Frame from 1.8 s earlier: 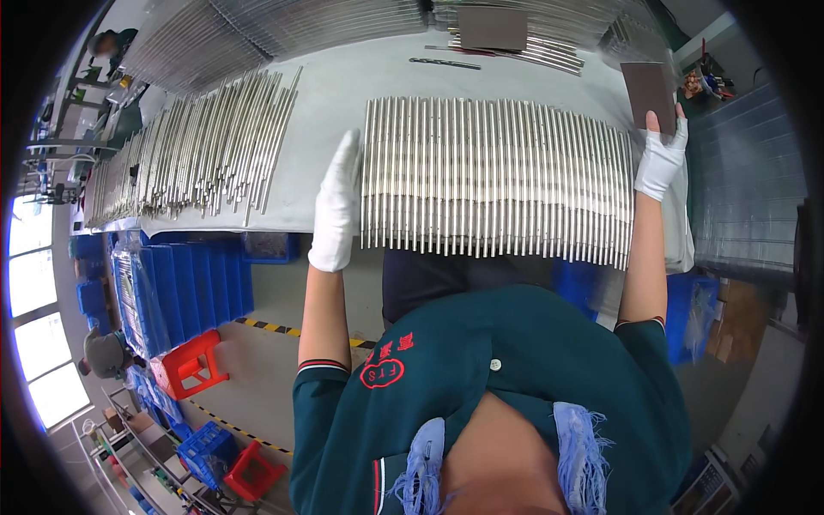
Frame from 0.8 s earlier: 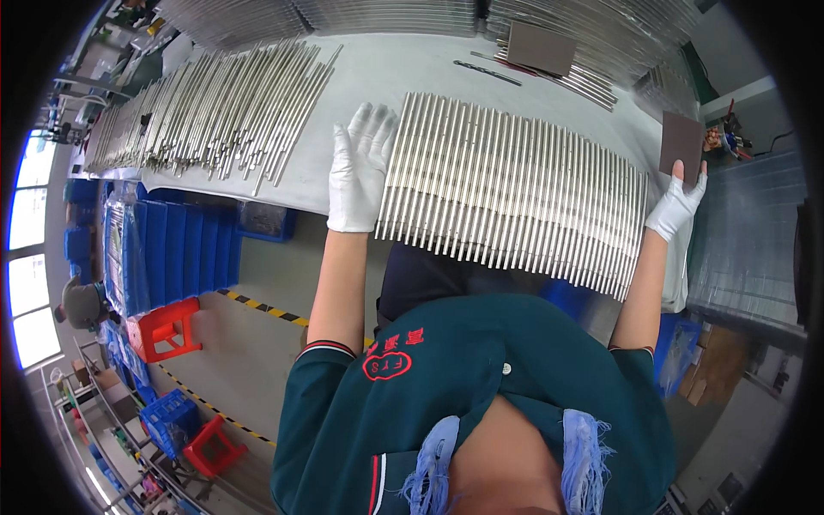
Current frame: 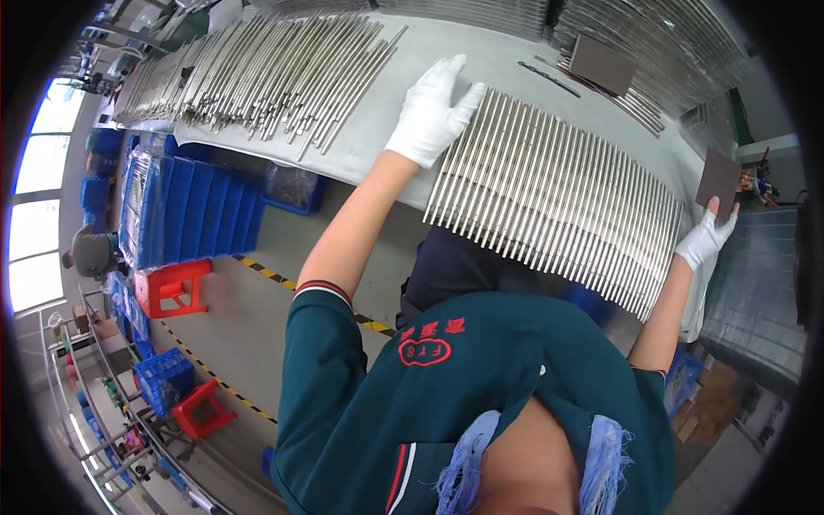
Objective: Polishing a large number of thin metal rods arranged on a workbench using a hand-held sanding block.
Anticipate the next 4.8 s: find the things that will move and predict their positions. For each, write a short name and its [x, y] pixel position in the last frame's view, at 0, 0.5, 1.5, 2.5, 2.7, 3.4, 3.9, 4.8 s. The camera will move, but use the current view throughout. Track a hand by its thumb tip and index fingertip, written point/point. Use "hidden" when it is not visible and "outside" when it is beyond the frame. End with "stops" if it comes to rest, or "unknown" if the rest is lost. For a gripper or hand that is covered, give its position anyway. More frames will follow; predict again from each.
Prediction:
brown sanding block: [718, 182] [718, 183] [715, 181] [713, 181] [713, 180] [714, 180] [715, 180] [501, 131]
left hand: [480, 90]/[462, 60] [508, 105]/[503, 68] [373, 68]/[407, 62] [493, 271]/[495, 186] [483, 267]/[483, 181] [460, 262]/[458, 178] [462, 263]/[458, 182] [464, 219]/[488, 177]
right hand: [714, 193]/[735, 204] [716, 195]/[734, 203] [713, 194]/[732, 202] [711, 193]/[731, 200] [711, 193]/[730, 200] [712, 193]/[731, 200] [714, 192]/[732, 200] [539, 162]/[519, 114]

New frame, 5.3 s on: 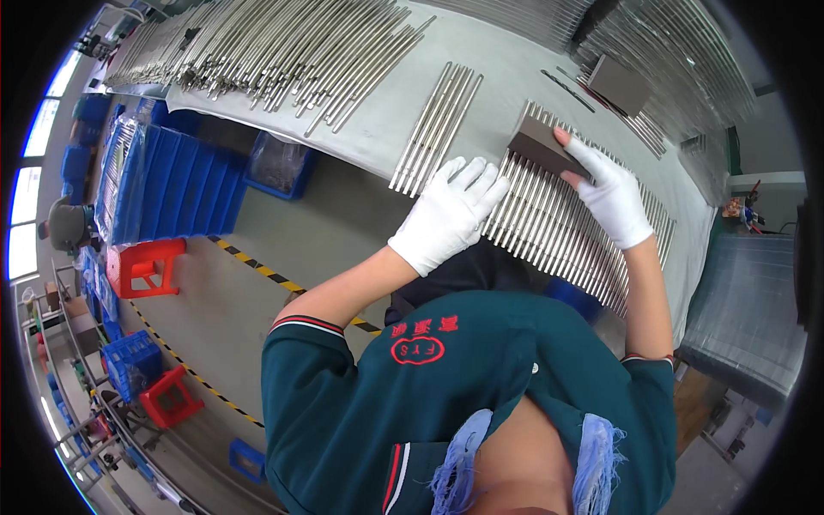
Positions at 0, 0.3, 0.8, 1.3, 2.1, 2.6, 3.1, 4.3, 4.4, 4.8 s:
brown sanding block: [546, 147] [528, 134] [594, 170] [720, 282] [717, 290] [718, 269] [707, 200] [709, 210] stops
row of thin metal rods: [556, 203] [556, 207] [556, 190] [569, 192] [569, 192] [562, 189] [570, 196] [567, 202] stops
left hand: [475, 210]/[503, 178] [474, 211]/[503, 178] [474, 207]/[499, 177] [446, 283]/[438, 236] [437, 298]/[448, 279] [450, 136]/[427, 100] [488, 143]/[472, 117] [501, 271]/[509, 185] [497, 269]/[505, 183] [464, 244]/[460, 163]
right hand: [557, 171]/[542, 122] [554, 159]/[535, 115] [611, 199]/[619, 159] [711, 294]/[719, 293] [697, 297]/[721, 309] [699, 277]/[727, 288] [695, 208]/[720, 216] [697, 219]/[723, 227] stops

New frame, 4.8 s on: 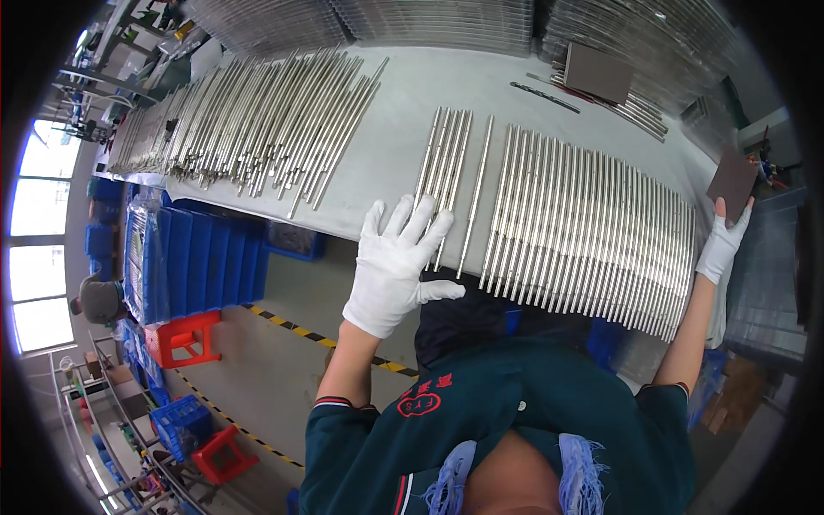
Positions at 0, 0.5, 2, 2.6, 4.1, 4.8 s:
brown sanding block: [733, 183] hidden [726, 177] [686, 159] [734, 164] [720, 151]
left hand: [466, 296]/[446, 212] [495, 318]/[497, 228] [470, 294]/[469, 222] [472, 276]/[491, 229] [525, 323]/[539, 244] [519, 325]/[517, 238]

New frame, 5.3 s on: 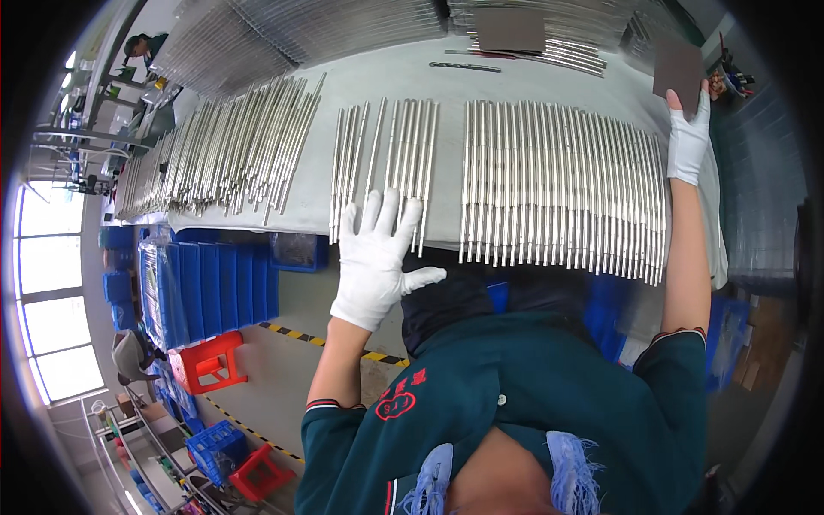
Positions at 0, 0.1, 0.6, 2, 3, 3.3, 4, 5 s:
brown sanding block: [677, 71] [675, 69] [673, 68] [673, 70] [672, 71] [673, 70] [652, 70] [519, 140]
row of thin metal rods: [521, 183] [521, 184] [524, 180] [523, 183] [521, 182] [521, 182] [519, 178] [500, 190]
left hand: [451, 275]/[416, 198] [454, 276]/[419, 194] [516, 283]/[513, 195] [513, 302]/[519, 221] [500, 288]/[505, 217] [492, 285]/[493, 215] [472, 239]/[486, 200] [493, 245]/[492, 210]
right hand: [668, 87]/[699, 79] [666, 86]/[698, 78] [663, 87]/[695, 78] [664, 88]/[695, 79] [664, 88]/[696, 79] [664, 89]/[695, 80] [648, 92]/[673, 67] [539, 154]/[498, 109]

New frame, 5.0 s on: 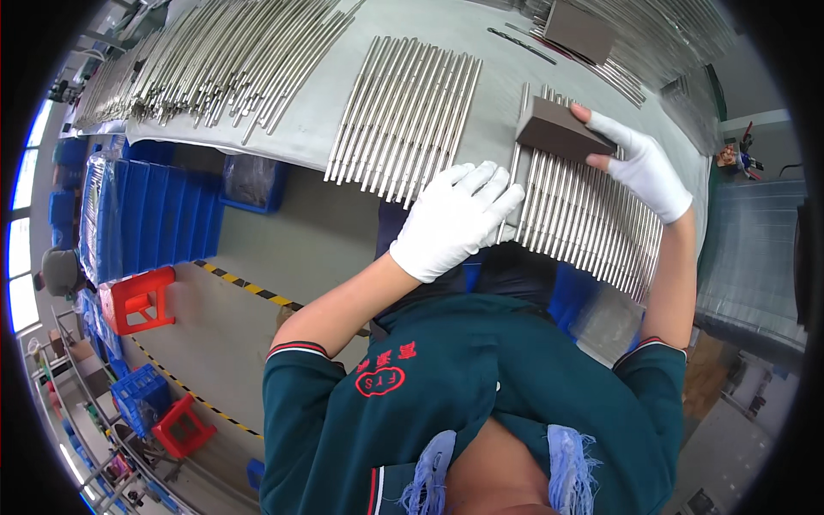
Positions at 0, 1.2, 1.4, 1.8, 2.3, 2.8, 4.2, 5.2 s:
brown sanding block: [561, 134] [561, 156] [525, 145] [544, 155] [542, 149] [695, 129] [702, 133] [690, 125]
row of thin metal rods: [525, 174] [526, 177] [525, 178] [519, 166] [521, 166] [533, 168] [519, 161] [547, 175]
left hand: [500, 226]/[512, 190] [504, 216]/[513, 192] [504, 222]/[514, 192] [500, 226]/[514, 190] [497, 221]/[511, 192] [503, 256]/[509, 185] [494, 270]/[507, 190] [534, 288]/[575, 223]
right hand: [574, 154]/[553, 98] [576, 180]/[554, 126] [570, 181]/[549, 132] [573, 193]/[559, 135] [574, 187]/[557, 131] [684, 140]/[713, 136] [690, 142]/[713, 149] [680, 137]/[708, 140]

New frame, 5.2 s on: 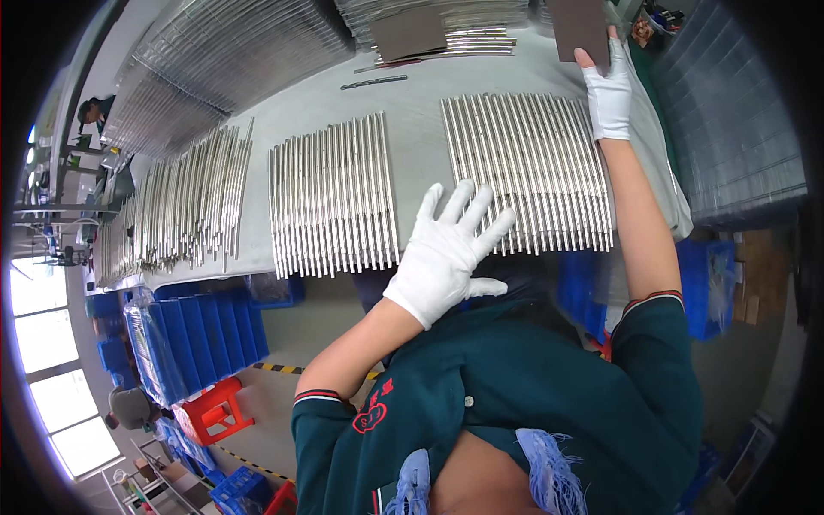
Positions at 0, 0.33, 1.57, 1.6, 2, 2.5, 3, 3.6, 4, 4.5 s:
brown sanding block: [579, 30] [580, 28] [583, 27] [582, 27] [584, 27] [581, 30] [583, 29] [623, 32] [639, 36] [619, 30]
row of thin metal rods: [451, 180] [449, 182] [436, 176] [435, 175] [433, 181] [444, 181] [436, 184] [433, 180] [436, 182] [418, 184]
left hand: [495, 287]/[500, 209] [505, 290]/[518, 211] [472, 299]/[479, 220] [478, 298]/[486, 219] [559, 291]/[588, 217] [493, 300]/[507, 223] [536, 294]/[557, 218] [522, 300]/[540, 216] [588, 295]/[621, 223] [549, 304]/[569, 220]
right hand: [577, 49]/[608, 29] [579, 48]/[610, 30] [579, 45]/[613, 29] [579, 45]/[612, 30] [582, 46]/[612, 33] [577, 45]/[610, 30] [581, 45]/[612, 31] [622, 43]/[639, 37] [635, 48]/[650, 44] [619, 45]/[635, 35]

